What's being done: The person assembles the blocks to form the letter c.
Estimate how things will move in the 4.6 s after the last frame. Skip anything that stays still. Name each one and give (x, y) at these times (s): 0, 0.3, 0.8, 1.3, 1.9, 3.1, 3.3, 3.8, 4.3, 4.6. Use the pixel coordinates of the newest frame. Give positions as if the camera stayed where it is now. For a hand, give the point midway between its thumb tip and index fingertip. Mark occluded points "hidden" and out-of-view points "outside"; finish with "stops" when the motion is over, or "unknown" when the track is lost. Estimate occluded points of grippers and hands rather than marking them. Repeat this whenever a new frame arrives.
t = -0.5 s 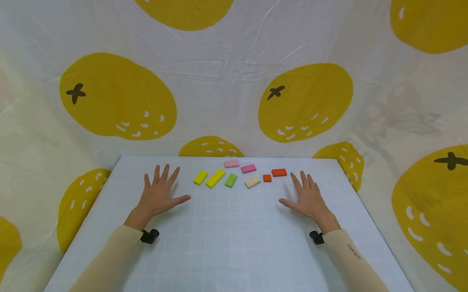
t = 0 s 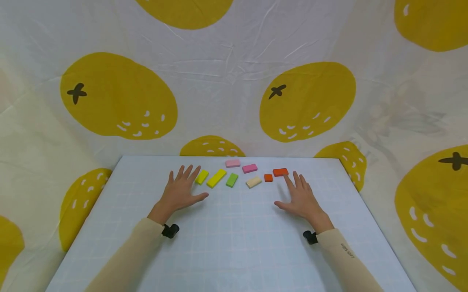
long yellow block: (216, 178) (216, 178) (216, 178) (216, 178) (216, 178) (217, 177) (216, 178) (213, 184) (211, 187) (209, 189)
beige wooden block: (254, 182) (254, 182) (254, 182) (254, 182) (254, 182) (254, 182) (253, 182) (250, 185) (247, 188) (244, 191)
left hand: (202, 182) (210, 180) (215, 177) (217, 175) (215, 177) (214, 182) (213, 184) (210, 190) stops
right hand: (281, 191) (275, 190) (266, 188) (260, 187) (255, 185) (253, 179) (253, 180) (250, 186) (247, 190) (245, 192)

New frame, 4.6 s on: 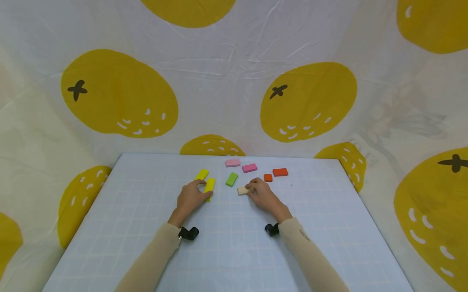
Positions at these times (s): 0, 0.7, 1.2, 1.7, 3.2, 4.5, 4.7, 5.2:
long yellow block: (209, 188) (206, 195) (203, 197) (203, 198) stops
beige wooden block: (244, 191) (237, 199) (231, 205) (223, 212) (211, 220) stops
left hand: (207, 190) (204, 196) (202, 198) (201, 199) stops
right hand: (245, 192) (238, 201) (231, 208) (224, 215) (210, 226) stops

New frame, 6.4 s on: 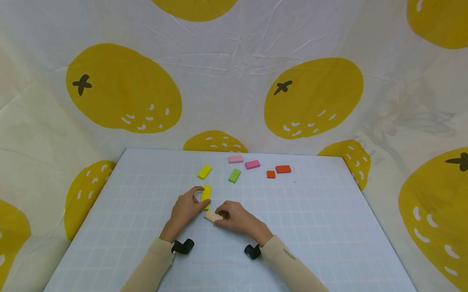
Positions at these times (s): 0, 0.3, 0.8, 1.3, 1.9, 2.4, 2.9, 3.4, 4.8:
right hand: (213, 222) (213, 223) (213, 222) (218, 209) (232, 181) (234, 176) (233, 177) (231, 179) (225, 178)

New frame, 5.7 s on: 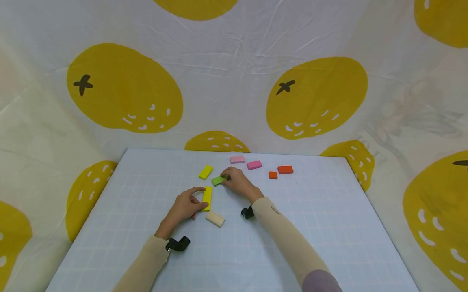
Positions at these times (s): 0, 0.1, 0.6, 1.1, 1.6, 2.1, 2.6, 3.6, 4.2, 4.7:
left hand: (204, 198) (204, 198) (204, 199) (204, 199) (204, 198) (205, 200) (204, 195) (210, 189) stops

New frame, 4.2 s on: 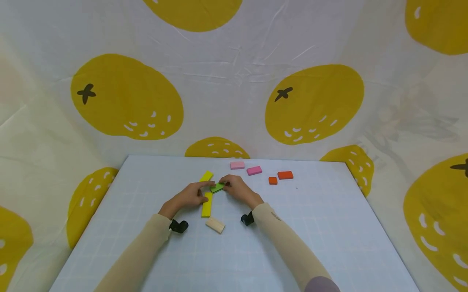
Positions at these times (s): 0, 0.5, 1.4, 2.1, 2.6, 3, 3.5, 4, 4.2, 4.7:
dark pink block: (254, 170) (254, 170) (254, 170) (254, 171) (254, 171) (252, 172) (247, 175) (241, 179) (238, 180) (236, 182)
right hand: (219, 187) (219, 187) (245, 173) (251, 170) (253, 171) (251, 173) (246, 177) (240, 180) (237, 181) (234, 183)

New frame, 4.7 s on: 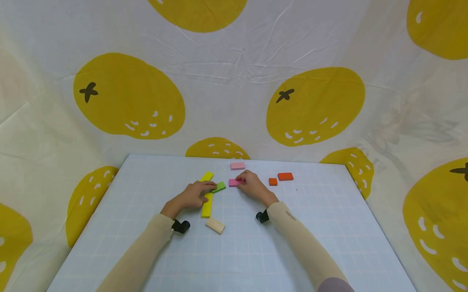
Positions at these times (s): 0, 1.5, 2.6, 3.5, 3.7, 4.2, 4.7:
right hand: (235, 184) (233, 185) (231, 186) (231, 186) (231, 186) (233, 183) (244, 178)

